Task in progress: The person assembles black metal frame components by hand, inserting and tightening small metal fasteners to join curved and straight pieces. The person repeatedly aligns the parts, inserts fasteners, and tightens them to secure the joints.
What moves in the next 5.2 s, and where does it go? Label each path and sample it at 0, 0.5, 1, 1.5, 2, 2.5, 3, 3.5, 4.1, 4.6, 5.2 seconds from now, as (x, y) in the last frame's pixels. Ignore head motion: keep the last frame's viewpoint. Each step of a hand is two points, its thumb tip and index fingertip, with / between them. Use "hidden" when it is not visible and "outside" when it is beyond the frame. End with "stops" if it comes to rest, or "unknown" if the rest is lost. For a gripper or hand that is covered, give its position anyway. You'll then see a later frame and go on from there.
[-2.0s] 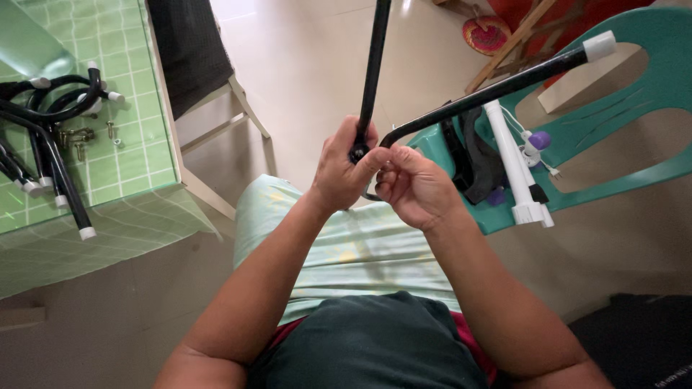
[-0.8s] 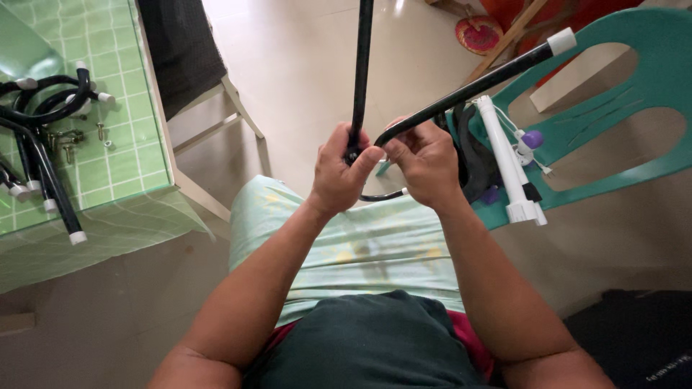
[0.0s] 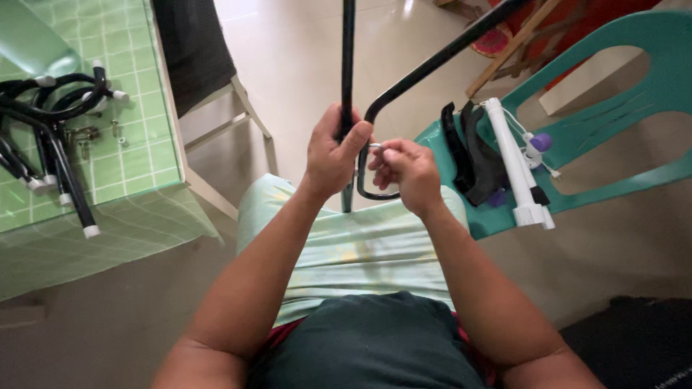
thick black metal pole: (347, 194) (341, 195) (338, 195) (339, 194) (338, 193) (337, 196) (335, 194) (336, 197) (333, 197) (339, 159) (333, 94)
black hook with two white caps: (372, 113) (360, 112) (359, 116) (361, 115) (360, 118) (356, 118) (349, 110) (354, 117) (345, 112) (376, 147) (386, 183)
black hook with one white cap: (346, 103) (332, 103) (333, 106) (335, 105) (334, 104) (329, 106) (321, 103) (327, 105) (318, 105) (347, 118) (371, 166)
silver hex key: (375, 146) (366, 147) (371, 136) (371, 154) (368, 152) (364, 141) (362, 148) (366, 137) (359, 146) hidden hidden
left hand: (365, 125)/(357, 126) (354, 126)/(347, 127) (355, 132)/(348, 133) (355, 132)/(348, 132) (355, 132)/(348, 132) (349, 134)/(345, 134) (342, 128)/(337, 130) (348, 134)/(344, 135) (339, 128)/(334, 131) (364, 156)/(351, 145) (375, 213)/(391, 165)
right hand: (385, 151)/(376, 151) (369, 156)/(372, 156) (377, 122)/(370, 112) (374, 171)/(375, 167) (364, 165)/(366, 159) (371, 125)/(373, 114) (366, 171)/(374, 158) (370, 120)/(361, 120) (361, 157)/(365, 155) (364, 140)/(355, 151) (369, 161)/(364, 126)

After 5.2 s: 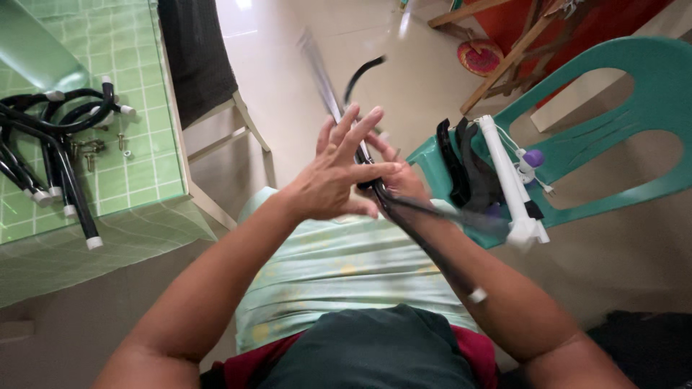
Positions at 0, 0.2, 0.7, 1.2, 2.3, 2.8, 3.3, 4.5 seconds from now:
thick black metal pole: (333, 103) (390, 66) (378, 86) (347, 85) (332, 82) (314, 84) (289, 90) (211, 47)
black hook with two white caps: (384, 189) (382, 163) (384, 146) (356, 133) (345, 147) (334, 153) (319, 153) (257, 132)
black hook with one white cap: (370, 173) (372, 158) (366, 161) (344, 136) (329, 151) (321, 156) (300, 154) (246, 130)
silver hex key: hidden hidden hidden (371, 163) (357, 188) hidden hidden hidden
small metal bolt: hidden hidden hidden (361, 159) (348, 178) (339, 179) (330, 179) hidden
left hand: (373, 219)/(389, 172) (369, 166)/(374, 128) (381, 177)/(378, 142) (338, 148)/(347, 131) (334, 173)/(336, 152) (331, 174)/(331, 164) (299, 162)/(319, 167) (266, 176)/(254, 156)
right hand: (368, 168)/(362, 134) (383, 146)/(391, 108) (383, 166)/(401, 120) (381, 168)/(375, 145) (360, 191)/(368, 171) (364, 189)/(361, 181) (330, 179)/(333, 174) (161, 154)/(114, 109)

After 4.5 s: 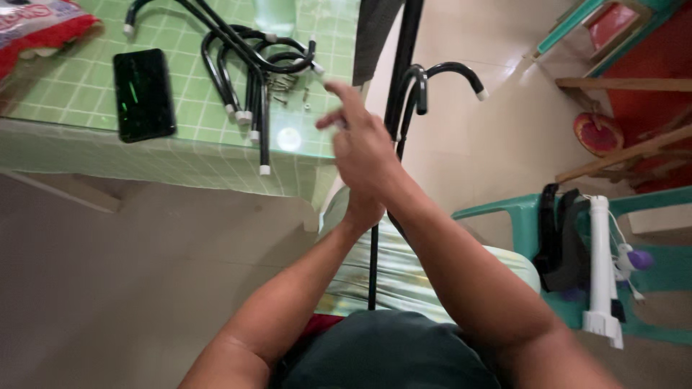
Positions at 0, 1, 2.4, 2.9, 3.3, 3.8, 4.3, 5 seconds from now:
thick black metal pole: (403, 59) (476, 125) (521, 126) (515, 126) (523, 131) (507, 130) stops
black hook with two white caps: (402, 140) (468, 187) (486, 201) (481, 201) (489, 206) (479, 202) (483, 203) (486, 202)
black hook with one white cap: (394, 135) (450, 181) (474, 192) (471, 192) (474, 200) (464, 195) (469, 195) (470, 194)
silver hex key: hidden (487, 176) (507, 193) (501, 194) (520, 187) (498, 200) (514, 188) (501, 193)
small metal bolt: hidden (482, 172) (501, 185) (495, 186) (504, 195) (494, 189) (502, 191) (494, 190)
left hand: (391, 179)/(389, 159) (448, 189)/(457, 198) (477, 196)/(474, 208) (469, 197)/(468, 212) (487, 222)/(476, 219) (478, 217)/(469, 216) (483, 218)/(472, 217) (484, 218)/(474, 217)
right hand: (345, 131)/(332, 84) (493, 180)/(487, 176) (499, 203)/(495, 189) (489, 207)/(493, 199) (527, 180)/(522, 173) (487, 217)/(495, 211) (530, 184)/(530, 174) (506, 198)/(507, 192)

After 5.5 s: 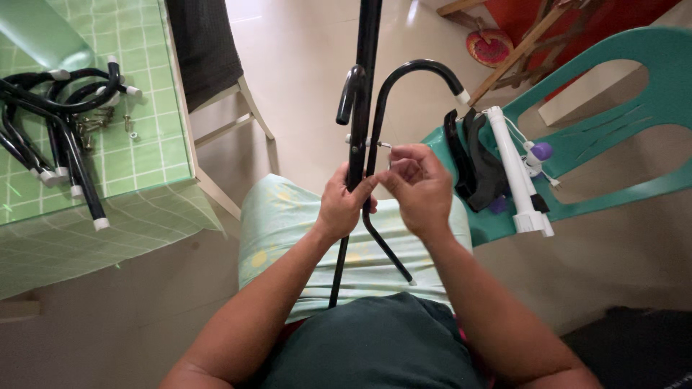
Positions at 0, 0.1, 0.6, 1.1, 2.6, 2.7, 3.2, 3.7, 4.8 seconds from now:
thick black metal pole: (364, 81) (363, 81) (366, 84) (357, 82) (348, 74) (345, 75) (340, 73) (293, 70) (10, 138)
black hook with two white caps: (372, 160) (370, 160) (372, 162) (365, 161) (356, 161) (353, 162) (349, 162) (316, 163) (139, 185)
black hook with one white cap: (355, 158) (353, 158) (355, 160) (348, 159) (341, 160) (338, 161) (335, 161) (304, 164) (121, 217)
silver hex key: (389, 149) (390, 154) (396, 139) (385, 146) (373, 146) (372, 149) hidden hidden hidden
small metal bolt: (381, 144) (380, 145) (382, 146) (375, 145) (366, 145) (364, 146) (359, 144) (322, 141) (156, 156)
left hand: (375, 177)/(368, 177) (375, 176)/(368, 176) (375, 179)/(368, 179) (369, 178)/(363, 178) (361, 178)/(357, 176) (357, 178)/(352, 175) (354, 179)/(347, 180) (325, 175)/(316, 178) (175, 209)/(164, 206)
right hand: (380, 171)/(392, 156) (381, 174)/(397, 155) (416, 126)/(404, 115) (387, 150)/(393, 144) (370, 144)/(372, 144) (363, 149)/(366, 148) (378, 142)/(379, 141) (323, 136)/(326, 143) (165, 160)/(166, 151)

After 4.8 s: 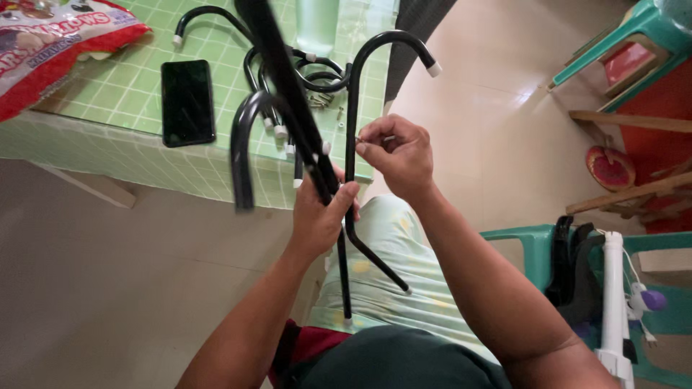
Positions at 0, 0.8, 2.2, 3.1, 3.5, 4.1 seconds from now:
thick black metal pole: (287, 86) (135, 71) (203, 56) (522, 144) (533, 159) (556, 166)
black hook with two white caps: (350, 157) (297, 134) (264, 63) (386, 100) stops
black hook with one white cap: (314, 173) (245, 152) (256, 135) (509, 216) (514, 228) (522, 231)
small metal bolt: hidden hidden hidden (516, 213) (519, 224) (527, 229)
left hand: (353, 185)/(344, 179) (312, 147)/(298, 145) (271, 159)/(279, 125) (512, 240)/(502, 225) (519, 247)/(506, 233) (521, 251)/(500, 235)
right hand: (361, 145)/(368, 139) (330, 206)/(341, 181) (354, 78)/(347, 48) (527, 218)/(518, 215) (530, 229)/(522, 227) (531, 234)/(529, 234)

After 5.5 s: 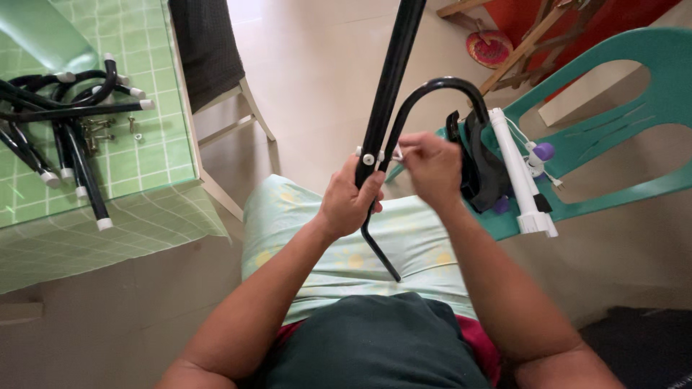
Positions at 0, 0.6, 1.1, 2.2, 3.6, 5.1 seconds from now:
thick black metal pole: (389, 86) (354, 84) (346, 83) (352, 84) (320, 86) (50, 138)
black hook with one white cap: (385, 162) (363, 162) (359, 158) (363, 159) (340, 163) (133, 201)
silver hex key: (399, 153) (380, 161) (379, 140) (382, 157) (359, 155) hidden
small metal bolt: (394, 158) (370, 151) (366, 150) (372, 151) (350, 154) (140, 186)
left hand: (381, 172)/(375, 172) (361, 165)/(357, 169) (357, 164)/(352, 172) (360, 165)/(357, 171) (338, 169)/(338, 173) (126, 212)/(145, 214)
right hand: (399, 148)/(400, 139) (380, 186)/(382, 170) (397, 126)/(384, 125) (383, 178)/(386, 178) (356, 159)/(359, 151) (153, 191)/(149, 185)

